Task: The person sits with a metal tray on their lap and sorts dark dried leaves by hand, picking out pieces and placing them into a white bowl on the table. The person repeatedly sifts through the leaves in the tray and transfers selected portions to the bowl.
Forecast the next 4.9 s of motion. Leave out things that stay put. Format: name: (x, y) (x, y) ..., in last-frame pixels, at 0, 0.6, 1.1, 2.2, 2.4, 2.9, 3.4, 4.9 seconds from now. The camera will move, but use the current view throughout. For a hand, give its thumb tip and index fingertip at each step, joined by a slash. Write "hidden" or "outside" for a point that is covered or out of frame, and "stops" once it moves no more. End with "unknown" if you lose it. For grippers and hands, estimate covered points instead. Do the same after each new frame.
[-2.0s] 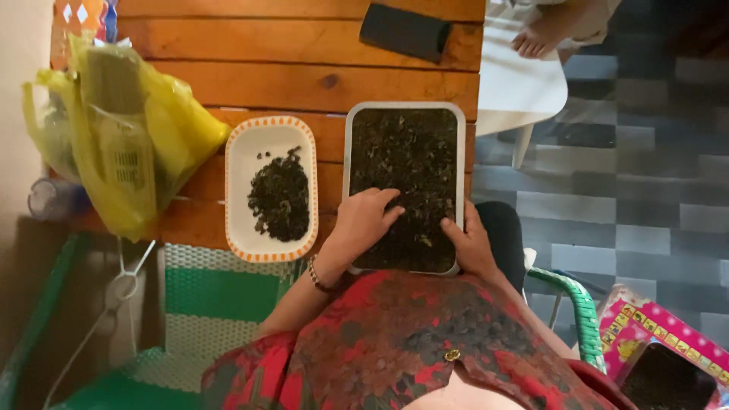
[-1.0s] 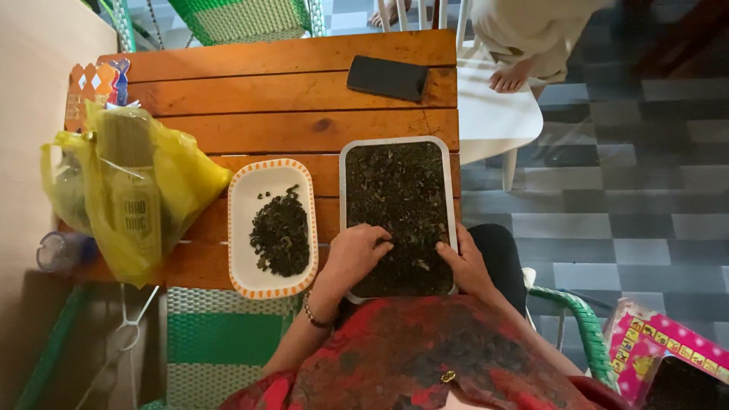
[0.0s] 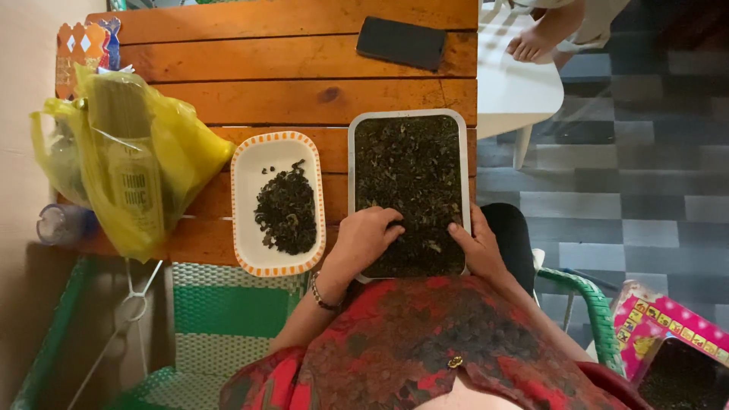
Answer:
left hand: (400, 227)/(399, 217) (399, 225)/(397, 223) (403, 221)/(401, 219) (374, 208)/(371, 202) (378, 209)/(377, 203) (389, 212)/(392, 204) (391, 213)/(394, 203) (399, 198)/(399, 193)
right hand: (450, 222)/(462, 198) (447, 220)/(462, 195) (446, 220)/(462, 195) (415, 217)/(414, 193) (413, 218)/(413, 203) (411, 222)/(412, 212) (420, 211)/(423, 208) (451, 231)/(452, 234)

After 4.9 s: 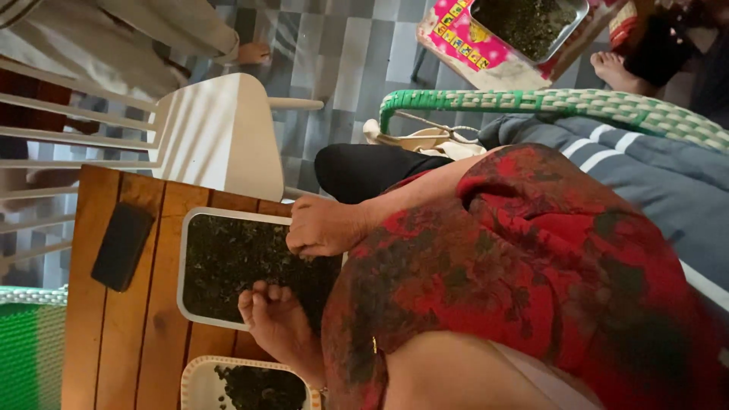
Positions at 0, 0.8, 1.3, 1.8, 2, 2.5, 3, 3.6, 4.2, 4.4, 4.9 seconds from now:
left hand: (256, 298)/(250, 297) (257, 300)/(247, 298) (200, 358)/(198, 354) (182, 394)/(173, 393) (205, 356)/(213, 366) (228, 333)/(229, 329) (226, 333)/(226, 327) (228, 332)/(227, 330) (233, 330)/(227, 326) (235, 328)/(231, 323) (241, 325)/(233, 320)
right hand: (293, 255)/(299, 252) (293, 260)/(299, 259) (295, 240)/(275, 242) (303, 247)/(299, 250) (299, 251)/(299, 250) (300, 253)/(298, 249) (302, 255)/(308, 248) (297, 250)/(301, 248) (290, 252)/(291, 251) (291, 249)/(288, 247) (291, 245)/(286, 240)

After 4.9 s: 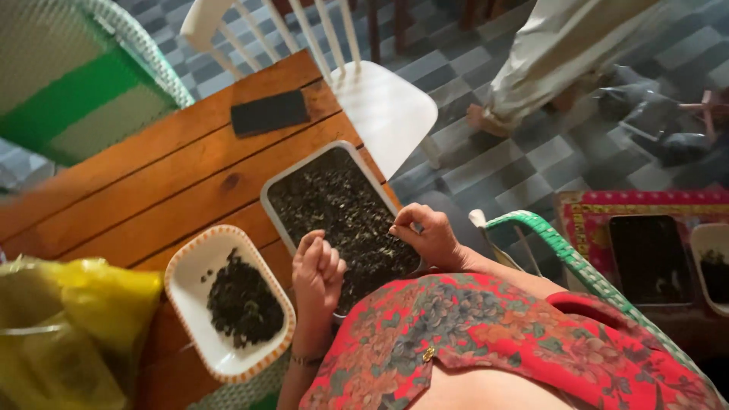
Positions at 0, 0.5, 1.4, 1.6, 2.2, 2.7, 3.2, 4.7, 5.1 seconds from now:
left hand: (318, 240)/(321, 232) (324, 242)/(330, 230) (316, 245)/(325, 236) (342, 249)/(332, 237) (345, 251)/(339, 241) (351, 249)/(349, 246) (353, 247)/(349, 250) (318, 243)/(325, 247) (334, 252)/(337, 242)
right hand: (392, 229)/(396, 223) (357, 224)/(357, 223) (362, 227)/(361, 202) (362, 231)/(359, 203) (371, 231)/(363, 203) (374, 231)/(367, 205) (367, 228)/(363, 199) stops

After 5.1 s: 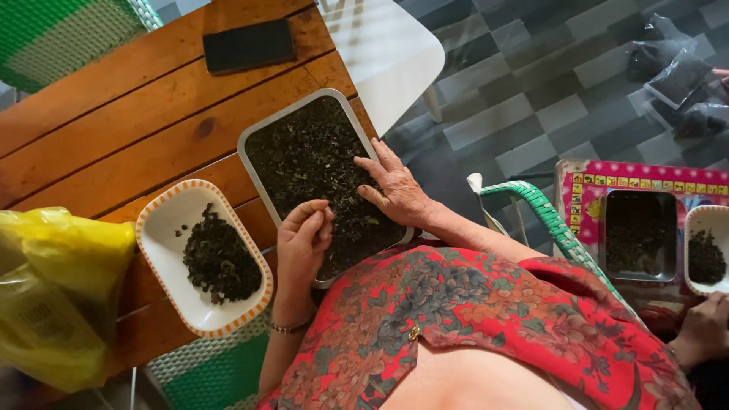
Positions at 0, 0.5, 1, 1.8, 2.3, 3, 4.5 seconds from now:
left hand: (320, 214)/(324, 204) (335, 220)/(327, 209) (339, 219)/(337, 212) (332, 222)/(331, 214) (328, 220)/(325, 216) (328, 218)/(328, 215) (270, 212)/(280, 215)

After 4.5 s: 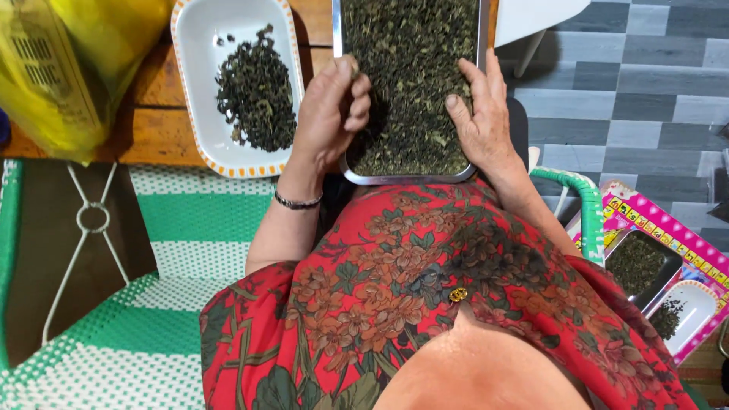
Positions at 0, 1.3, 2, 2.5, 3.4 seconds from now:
metal tray of dried leaves: (410, 74) (412, 113) (409, 66) (401, 66) (412, 80)
right hand: (451, 100)/(462, 63) (478, 144)/(476, 141) (453, 140)/(466, 147) (447, 146)/(459, 151) (493, 142)/(495, 131)

